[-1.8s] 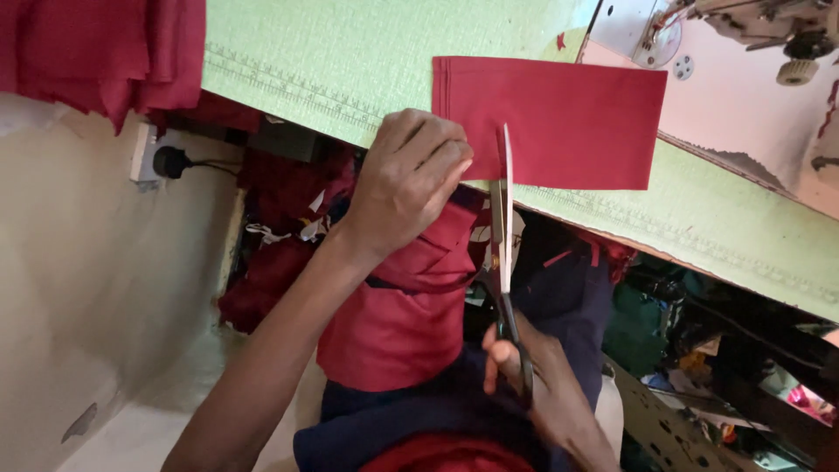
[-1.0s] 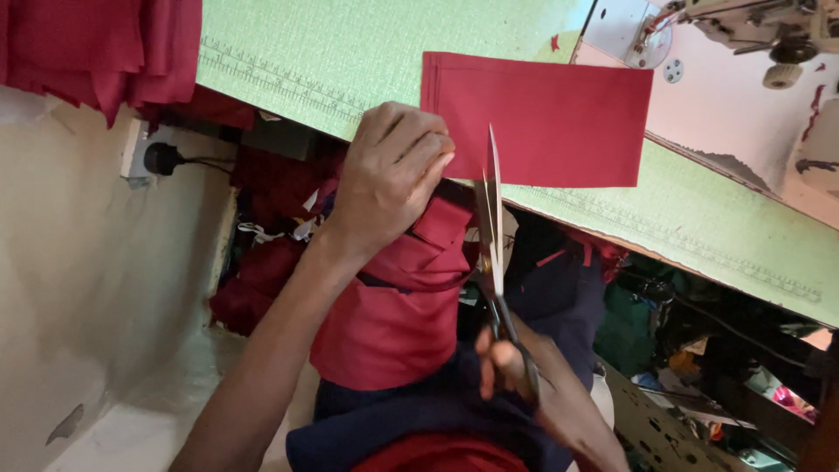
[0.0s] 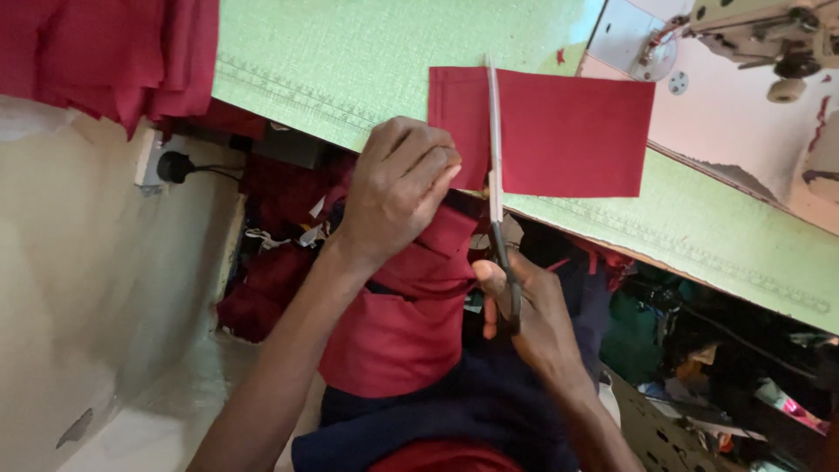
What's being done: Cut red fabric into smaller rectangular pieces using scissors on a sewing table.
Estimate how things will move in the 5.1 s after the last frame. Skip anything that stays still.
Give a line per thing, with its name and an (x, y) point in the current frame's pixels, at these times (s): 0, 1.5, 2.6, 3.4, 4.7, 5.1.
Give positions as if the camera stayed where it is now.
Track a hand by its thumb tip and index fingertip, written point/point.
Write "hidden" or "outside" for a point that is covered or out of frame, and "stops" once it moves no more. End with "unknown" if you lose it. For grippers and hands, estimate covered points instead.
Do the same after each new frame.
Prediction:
black-handled scissors: (496, 203) (577, 265) (686, 245) (784, 150) stops
red fabric piece: (551, 134) (459, 117) (494, 109) (489, 36) hidden hidden
red fabric piece: (393, 344) (393, 344) (393, 344) (393, 344) (393, 344) (386, 283)
left hand: (462, 158)/(453, 161) (526, 44)/(528, 38) (556, 44)/outside (446, 117)/(447, 105) (371, 256)/(370, 231) (365, 248)/(360, 240)
right hand: (477, 263)/(477, 299) (545, 333)/(542, 348) (635, 291)/(628, 311) (456, 153)/(470, 123) (486, 267)/(480, 259) (436, 301)/(435, 270)

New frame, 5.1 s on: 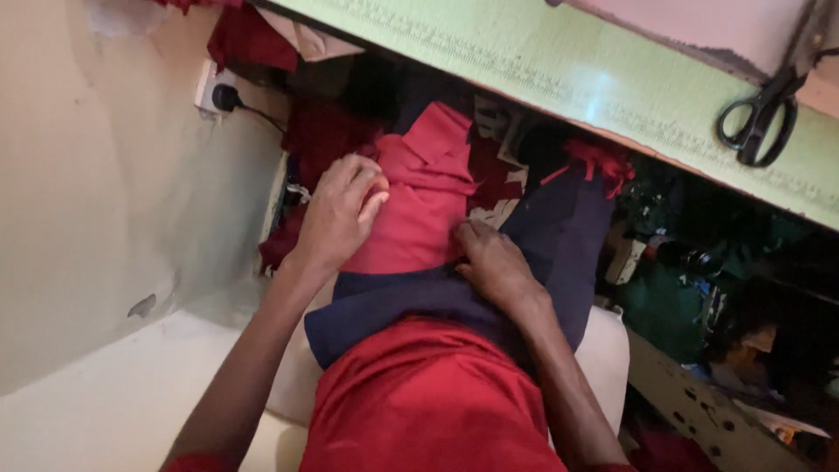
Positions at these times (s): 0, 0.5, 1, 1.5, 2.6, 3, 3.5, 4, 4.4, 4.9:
red fabric piece: (409, 233) (434, 258) (417, 274) (468, 212) (525, 51) outside (532, 3) outside (522, 9) (530, 21)
left hand: (391, 200)/(387, 192) (375, 262)/(404, 227) (338, 279)/(328, 282) (348, 83)/(354, 90) (541, 195)/(535, 94) (530, 102)/(536, 84) outside outside outside outside
right hand: (461, 266)/(460, 236) (501, 248)/(499, 247) (482, 310)/(483, 312) (550, 240)/(553, 242) (526, 209)/(530, 178) (531, 162)/(553, 114) (528, 135)/(546, 110) (544, 116)/(546, 116) (541, 112)/(548, 119) (543, 106)/(552, 118)

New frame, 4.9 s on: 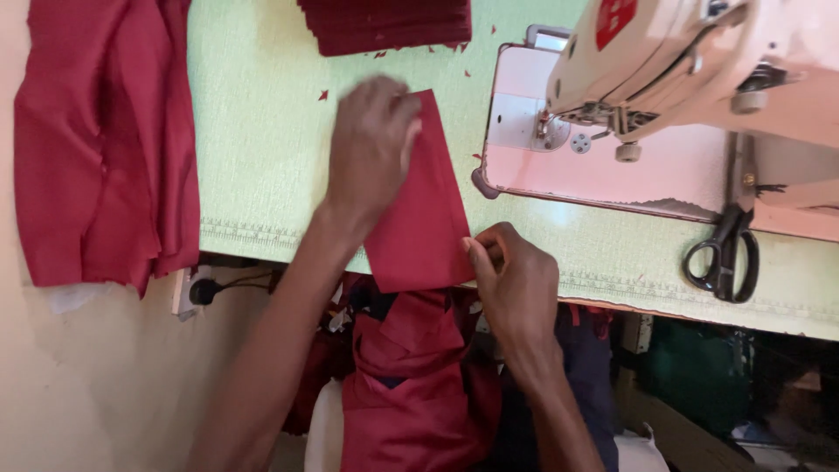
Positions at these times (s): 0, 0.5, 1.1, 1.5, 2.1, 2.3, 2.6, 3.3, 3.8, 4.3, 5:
black-handled scissors: (738, 190) (738, 190) (738, 190) (738, 190) (738, 190) (738, 190) (738, 190) (719, 205) (510, 356) (491, 325) (476, 305)
red fabric piece: (419, 203) (410, 175) (422, 169) (399, 179) (392, 184) (395, 185) (399, 188) (503, 194) (504, 198) (501, 199) (495, 196)
left hand: (419, 129)/(416, 110) (441, 134)/(418, 80) (375, 148)/(341, 99) (339, 193)/(340, 179) (314, 194)/(330, 189) (318, 202)/(329, 194) (333, 196)/(328, 198) (449, 228)/(451, 236) (463, 228)/(455, 237) (446, 229)/(442, 233) (442, 231)/(439, 233)
right hand: (466, 243)/(478, 251) (435, 286)/(462, 229) (501, 244)/(490, 219) (514, 231)/(481, 219) (515, 228)/(479, 218) (517, 227)/(480, 217) (515, 227)/(484, 221) (692, 255)/(703, 256) (525, 430)/(519, 446) (500, 393)/(508, 413) (491, 369)/(493, 384)

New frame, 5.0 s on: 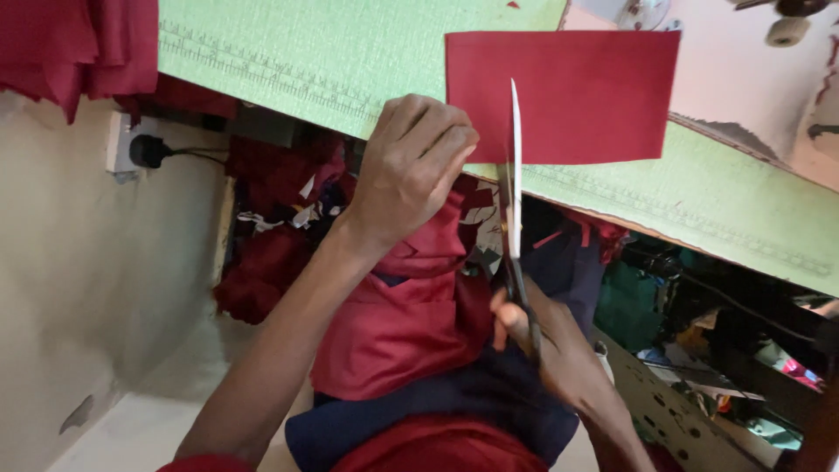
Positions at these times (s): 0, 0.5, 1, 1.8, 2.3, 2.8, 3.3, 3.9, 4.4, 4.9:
black-handled scissors: (513, 233) (500, 214) (520, 217) (595, 243) (576, 227) (583, 224) (590, 193) (665, 199) (816, 105) (816, 105)
red fabric piece: (561, 98) (550, 105) (580, 103) (455, 66) (443, 94) (467, 101) (497, 111) (489, 103) (475, 23) (450, 60)
small red fabric offcut: hidden hidden (463, 187) (448, 210) stops
left hand: (473, 136)/(472, 137) (467, 148)/(466, 144) (494, 225)/(474, 232) (462, 101)/(421, 21) (504, 2)/outside unknown
right hand: (503, 305)/(491, 317) (496, 275)/(488, 295) (516, 290)/(509, 316) (552, 302)/(537, 327) (535, 302)/(536, 330) (546, 297)/(541, 323) (550, 284)/(601, 270) (612, 269)/(602, 288) (666, 189)/(681, 187) (472, 97)/(472, 94)

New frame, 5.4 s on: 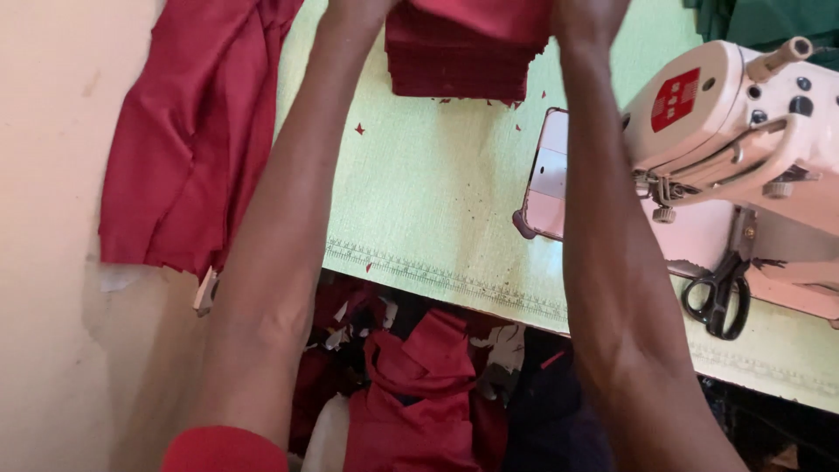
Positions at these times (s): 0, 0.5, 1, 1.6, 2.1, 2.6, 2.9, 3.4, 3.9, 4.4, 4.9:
red fabric piece: (413, 433) (413, 433) (420, 396) (507, 397) (490, 260) (470, 257) (485, 259) (500, 241) (478, 221) (481, 225) (460, 192)
left hand: (383, 20)/outside (425, 317)/(423, 304) (416, 362)/(410, 356) (356, 331)/(387, 319) unknown
right hand: outside (496, 343)/(492, 344) (454, 345)/(454, 331) (596, 424)/(603, 428) (518, 348)/(512, 345) (488, 408)/(498, 383) (521, 417)/(513, 385) (506, 305)/(512, 294) (502, 293)/(518, 281) (509, 293)/(528, 273) (479, 292)/(488, 252)

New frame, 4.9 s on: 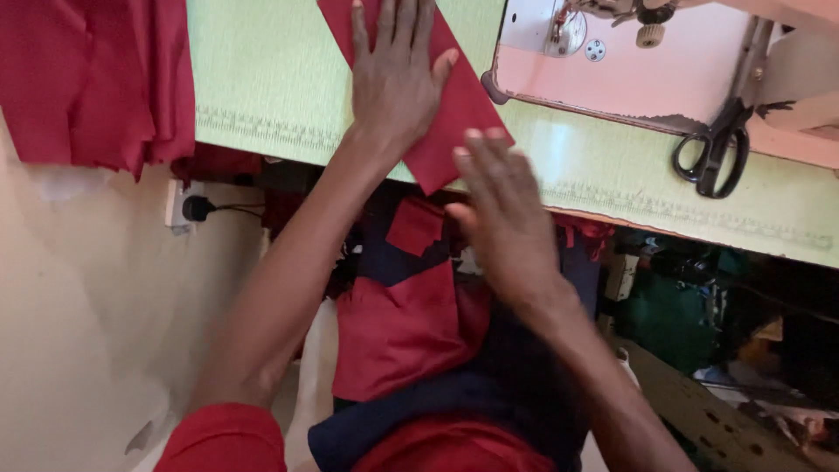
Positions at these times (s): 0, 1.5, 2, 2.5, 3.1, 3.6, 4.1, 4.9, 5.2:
black-handled scissors: (745, 85) (745, 85) (745, 85) (745, 85) (704, 209) (513, 279) (508, 251) (480, 222) (476, 200)
red fabric piece: (419, 85) (414, 110) (415, 113) (519, 128) (535, 130) (546, 128) (546, 122) (531, 124) (532, 131)
left hand: (457, 47)/outside (318, 119)/(339, 110) (340, 132)/(335, 128) (451, 151)/(455, 171) (471, 158)/(471, 171) (496, 169)/(484, 169) (474, 158)/(468, 161) (463, 164)/(457, 165) (466, 165)/(458, 168)
right hand: (453, 205)/(458, 157) (528, 163)/(494, 160) (525, 165)/(495, 162) (691, 160)/(711, 145) (674, 245)/(652, 262) (516, 347)/(512, 370) (507, 321)/(511, 341) (495, 286)/(506, 324) (490, 253)/(487, 282)

